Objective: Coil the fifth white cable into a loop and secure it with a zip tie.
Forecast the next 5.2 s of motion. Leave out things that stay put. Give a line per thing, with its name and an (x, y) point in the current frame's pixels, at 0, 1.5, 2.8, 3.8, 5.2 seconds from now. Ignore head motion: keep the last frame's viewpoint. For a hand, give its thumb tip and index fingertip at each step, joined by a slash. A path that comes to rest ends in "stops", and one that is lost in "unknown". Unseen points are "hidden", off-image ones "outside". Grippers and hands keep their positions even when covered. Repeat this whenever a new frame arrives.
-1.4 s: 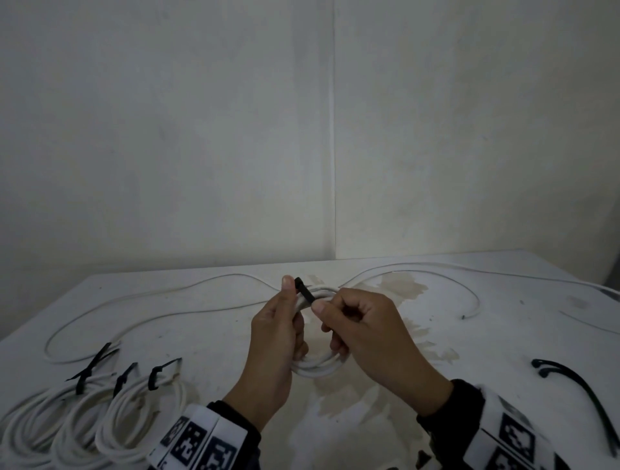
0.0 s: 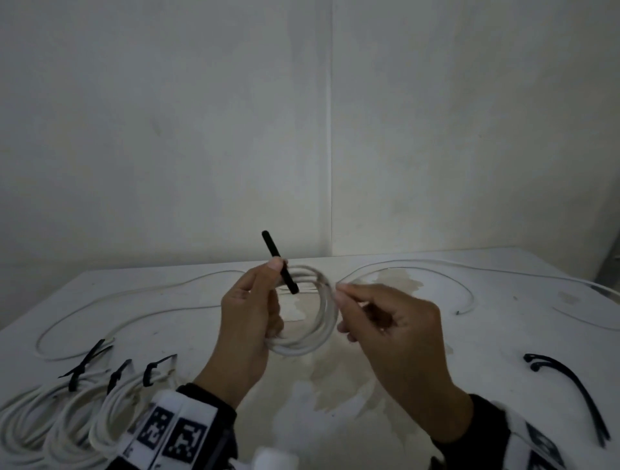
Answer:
coiled white cable: (302, 310) (325, 348) (329, 343) (301, 318) (328, 307)
black zip tie: (282, 266) (332, 276) (332, 265) (279, 271) (316, 264)
left hand: (277, 262)/(291, 276) (312, 288)/(313, 324) (329, 285)/(340, 306) (270, 264)/(295, 282) (311, 286)/(320, 303)
right hand: (339, 294)/(330, 282) (318, 273)/(325, 278) (319, 250)/(326, 257) (332, 291)/(314, 296) (335, 270)/(325, 261)

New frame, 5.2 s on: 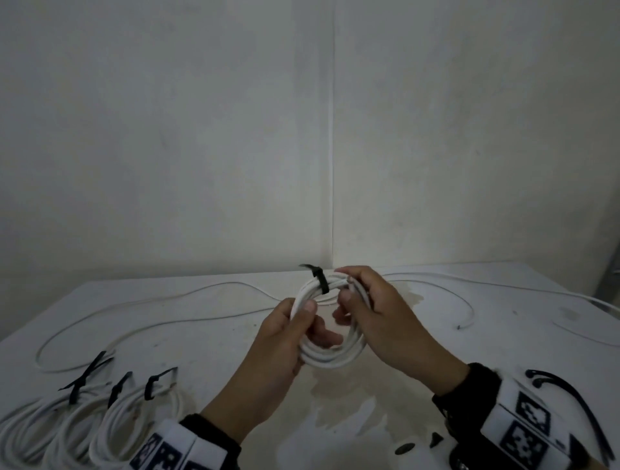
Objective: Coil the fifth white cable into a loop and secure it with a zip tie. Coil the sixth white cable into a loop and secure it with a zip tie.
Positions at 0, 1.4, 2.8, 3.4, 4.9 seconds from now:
coiled white cable: (330, 320) (221, 371) (212, 407) stops
black zip tie: (320, 278) (208, 329) (208, 378) stops
long white cable: (263, 310) (263, 310) (263, 310) (263, 310) (275, 234)
left hand: (315, 300)/(324, 317) (178, 351)/(192, 361) (149, 317)/(140, 330) (143, 286)/(140, 289) (169, 228)/(166, 237)
right hand: (339, 284)/(329, 275) (234, 316)/(221, 352) (257, 321)/(269, 319) (236, 301)/(241, 292) (339, 240)/(338, 245)

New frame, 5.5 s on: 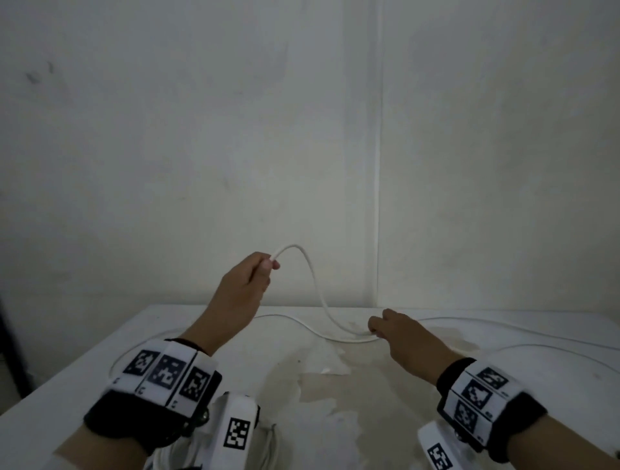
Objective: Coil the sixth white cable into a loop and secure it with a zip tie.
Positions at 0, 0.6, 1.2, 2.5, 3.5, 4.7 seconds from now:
long white cable: (322, 300) (332, 319) (339, 350) (334, 338) (350, 332) (339, 332)
left hand: (266, 258)/(280, 270) (321, 308)/(320, 338) (319, 310)/(332, 335) (316, 309)/(328, 325) (308, 305)/(320, 321) (322, 307)/(310, 316)
right hand: (391, 330)/(370, 329) (362, 319)/(340, 314) (336, 302)/(334, 314) (341, 297)/(333, 309) (351, 293)/(352, 303) (350, 305)/(358, 316)

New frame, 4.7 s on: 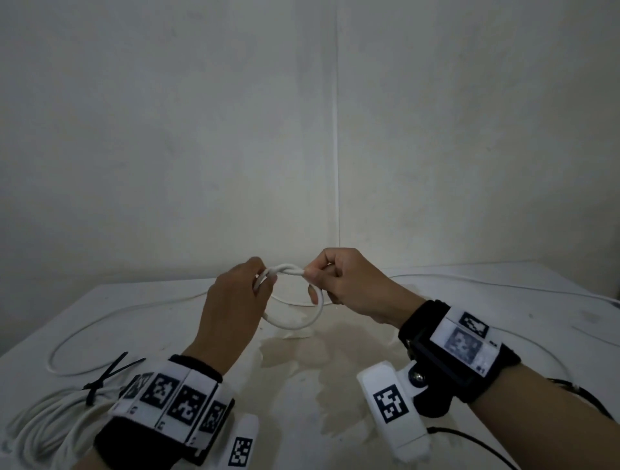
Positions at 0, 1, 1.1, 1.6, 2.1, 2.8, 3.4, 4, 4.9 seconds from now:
long white cable: (291, 297) (306, 287) (306, 284) (283, 284) (274, 279) (256, 286) (273, 285) (303, 315) (228, 260)
left hand: (276, 272)/(263, 283) (273, 269)/(295, 290) (274, 264)/(293, 282) (250, 264)/(262, 283) (247, 263)/(260, 281) (237, 265)/(255, 279) (263, 274)/(275, 297) (289, 289)/(302, 320) (195, 236)/(200, 248)
right hand: (304, 268)/(311, 279) (314, 252)/(319, 260) (315, 249)/(319, 258) (361, 230)/(361, 232) (343, 238)/(339, 243) (285, 314)/(281, 321) (261, 322)/(275, 313) (308, 276)/(310, 280) (310, 307)/(302, 302)

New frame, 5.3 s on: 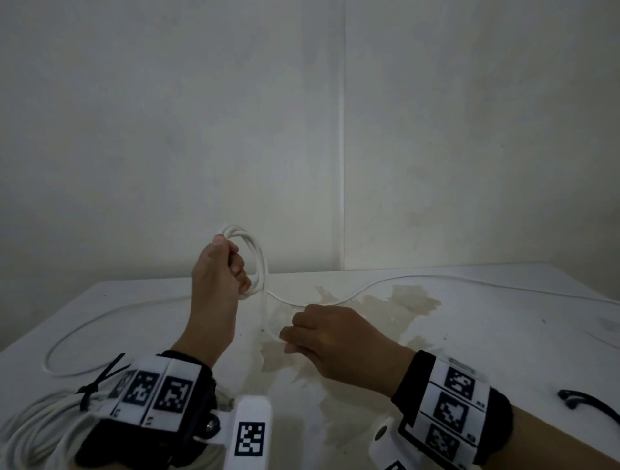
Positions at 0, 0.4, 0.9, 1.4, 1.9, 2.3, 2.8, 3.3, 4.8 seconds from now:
long white cable: (247, 262) (301, 273) (323, 321) (328, 316) (320, 307) (312, 336) (311, 335) (313, 331) (357, 320)
left hand: (225, 240)/(237, 254) (289, 263)/(301, 292) (308, 287)/(318, 321) (302, 271)/(298, 306) (292, 267)/(296, 303) (301, 280)/(298, 320) (296, 280)/(288, 320) (294, 279)/(295, 320) (343, 283)/(359, 310)
right hand: (285, 339)/(287, 341) (288, 305)/(295, 309) (326, 271)/(333, 271) (344, 256)/(335, 284) (323, 273)/(323, 282) (297, 292)/(304, 292) (304, 279)/(290, 285) (306, 268)/(299, 287) (365, 282)/(357, 293)

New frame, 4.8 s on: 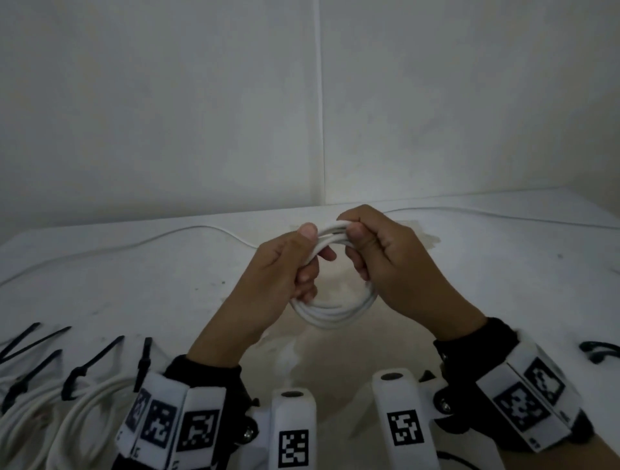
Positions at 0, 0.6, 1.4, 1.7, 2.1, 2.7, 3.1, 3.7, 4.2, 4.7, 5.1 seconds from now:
long white cable: (334, 275) (321, 276) (306, 272) (311, 271) (328, 270) (342, 287) (333, 275) (345, 285) (360, 288) (433, 321) (466, 324)
left hand: (314, 223)/(338, 260) (302, 223)/(302, 265) (276, 209)/(284, 257) (281, 213)/(304, 219) (296, 216)/(322, 222) (336, 243)/(338, 252) (307, 210)/(316, 244) (322, 223)/(329, 255) (332, 226)/(332, 265) (414, 250)/(412, 295) (453, 252)/(450, 299)
right hand: (346, 220)/(335, 237) (349, 221)/(341, 224) (325, 249)/(311, 251) (323, 258)/(307, 248) (350, 203)/(323, 247) (345, 213)/(342, 251) (327, 215)/(318, 227) (333, 226)/(327, 238) (379, 200)/(370, 202) (588, 324)/(596, 321) outside

